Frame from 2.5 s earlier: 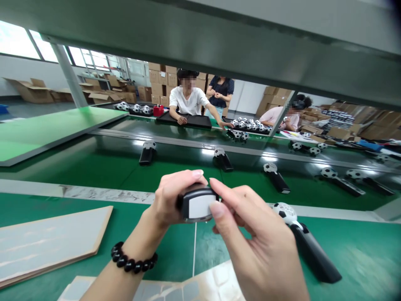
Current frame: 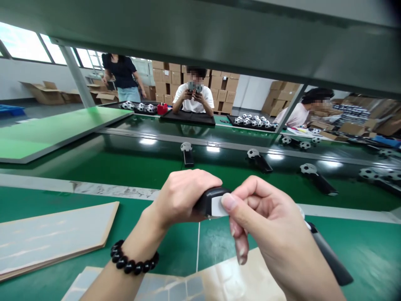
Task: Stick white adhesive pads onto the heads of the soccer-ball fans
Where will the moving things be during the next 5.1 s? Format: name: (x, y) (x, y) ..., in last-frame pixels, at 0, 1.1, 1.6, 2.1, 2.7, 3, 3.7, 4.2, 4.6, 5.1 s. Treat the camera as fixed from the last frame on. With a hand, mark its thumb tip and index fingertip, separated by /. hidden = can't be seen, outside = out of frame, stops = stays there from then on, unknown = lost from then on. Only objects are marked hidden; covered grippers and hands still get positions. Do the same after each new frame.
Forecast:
soccer-ball fan with black handle: (211, 202) (202, 200) (205, 200) (209, 201) (265, 165) stops
soccer-ball fan with black handle: (187, 153) (187, 153) (187, 153) (187, 153) (187, 153) (251, 128) (202, 165) (201, 171) (215, 184) (219, 211)
soccer-ball fan with black handle: (259, 160) (259, 160) (259, 160) (259, 160) (259, 160) (288, 146) (273, 226) (265, 235) stops
white adhesive pad: (219, 206) (205, 202) (202, 212) (210, 203) (257, 172) (257, 172) hidden hidden hidden hidden
white adhesive pad: hidden hidden hidden hidden hidden hidden hidden hidden outside (227, 222)
left hand: (224, 203)/(221, 192) (223, 210)/(213, 182) unknown
right hand: (212, 200)/(233, 213) (264, 171)/(251, 177) (212, 198)/(191, 194) (207, 207)/(190, 191) (270, 169)/(272, 164) (293, 166)/(297, 163) (285, 247)/(293, 242) outside outside (232, 207)/(245, 223)

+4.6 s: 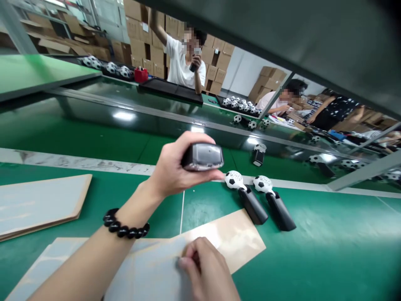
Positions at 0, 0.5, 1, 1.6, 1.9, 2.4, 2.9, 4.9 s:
soccer-ball fan with black handle: (202, 156) (204, 181) (207, 185) (208, 185) (207, 184) (207, 184) (195, 180) (266, 156)
soccer-ball fan with black handle: (246, 196) (246, 196) (246, 196) (246, 196) (246, 196) (246, 196) (246, 196) (199, 158)
white adhesive pad: (182, 262) (216, 184) (221, 183) (222, 184) (220, 184) (219, 184) (200, 182) hidden
left hand: (225, 181)/(211, 148) (226, 193)/(221, 170) (232, 198)/(225, 174) stops
right hand: (183, 257)/(187, 265) (222, 171)/(233, 185) (223, 172)/(237, 185) (223, 174)/(238, 185) (225, 172)/(236, 184) (225, 172)/(235, 187) (200, 172)/(195, 171) (186, 264)/(198, 275)

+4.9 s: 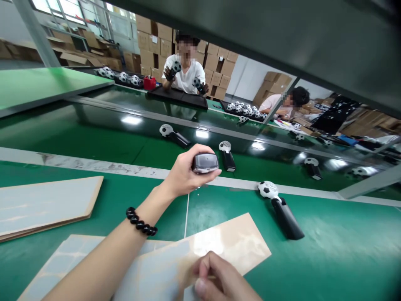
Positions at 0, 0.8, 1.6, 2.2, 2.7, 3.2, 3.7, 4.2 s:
soccer-ball fan with black handle: (204, 162) (216, 181) (217, 182) (215, 180) (215, 180) (195, 157) (176, 135) (176, 135)
soccer-ball fan with black handle: (174, 135) (174, 135) (174, 135) (174, 135) (174, 135) (174, 135) (222, 145) (202, 150)
white adhesive pad: (190, 293) (223, 185) (224, 186) (224, 184) (211, 185) (198, 156) hidden hidden
left hand: (220, 173)/(212, 159) (231, 189)/(228, 175) (231, 191)/(229, 178) (229, 190)/(228, 177) (224, 203)/(224, 144) (195, 165)/(200, 136) (191, 165)/(193, 149) (209, 166)/(199, 149)
right hand: (190, 267)/(202, 280) (227, 177)/(234, 186) (229, 175)/(235, 188) (241, 168)/(235, 183) (213, 180)/(206, 171) (191, 164)/(193, 150) (225, 153)/(228, 150) (209, 224)/(208, 224)

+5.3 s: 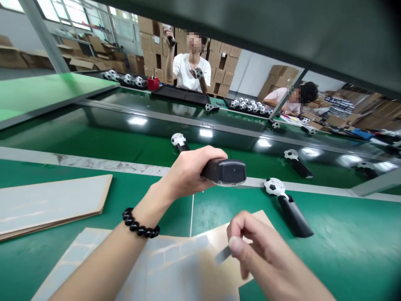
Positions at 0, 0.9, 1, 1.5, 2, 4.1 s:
white adhesive pad: (223, 255) (238, 181) (237, 181) (235, 182) (236, 182) (215, 168)
left hand: (221, 173)/(225, 165) (218, 170)/(225, 167) (219, 170)/(224, 167) (217, 169)/(225, 166) (220, 170)/(227, 166) (220, 180)/(216, 159)
right hand: (233, 229)/(233, 252) (241, 174)/(250, 184) (240, 175)/(250, 187) (238, 174)/(246, 186) (240, 173)/(251, 185) (214, 176)/(216, 155)

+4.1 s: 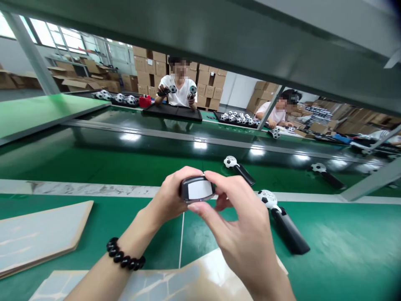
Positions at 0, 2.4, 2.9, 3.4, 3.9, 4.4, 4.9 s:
soccer-ball fan with black handle: (197, 189) hidden hidden (191, 185) (181, 190) (180, 185) (184, 183)
white adhesive pad: (200, 190) hidden hidden (190, 190) (189, 199) (194, 192) (193, 187)

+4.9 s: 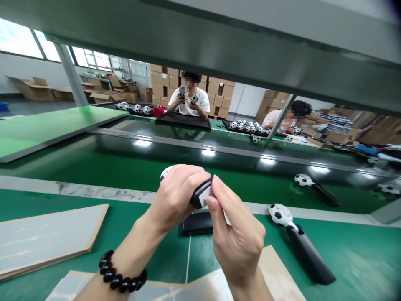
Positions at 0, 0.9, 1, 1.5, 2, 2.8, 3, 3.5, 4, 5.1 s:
soccer-ball fan with black handle: (195, 191) (203, 187) (207, 189) (205, 195) (209, 201) (209, 202) (208, 203) (207, 208) (205, 207) (198, 191)
white adhesive pad: (206, 196) (211, 189) (216, 191) (222, 213) (216, 207) (216, 207) (218, 207) (212, 214) (207, 210) (206, 195)
left hand: (211, 190)/(210, 180) (205, 186)/(214, 180) (208, 187)/(216, 182) (207, 195)/(213, 188) (209, 199)/(218, 195) (209, 197)/(218, 194) (209, 199)/(217, 195) (216, 216)/(218, 177) (217, 219)/(210, 170) (206, 193)/(212, 161)
right hand: (211, 200)/(211, 183) (222, 184)/(215, 186) (226, 183)/(218, 190) (229, 195)/(236, 209) (220, 191)/(227, 209) (218, 190)/(226, 208) (227, 187)/(224, 204) (197, 210)/(205, 200) (226, 185)/(206, 207) (215, 196)/(212, 192)

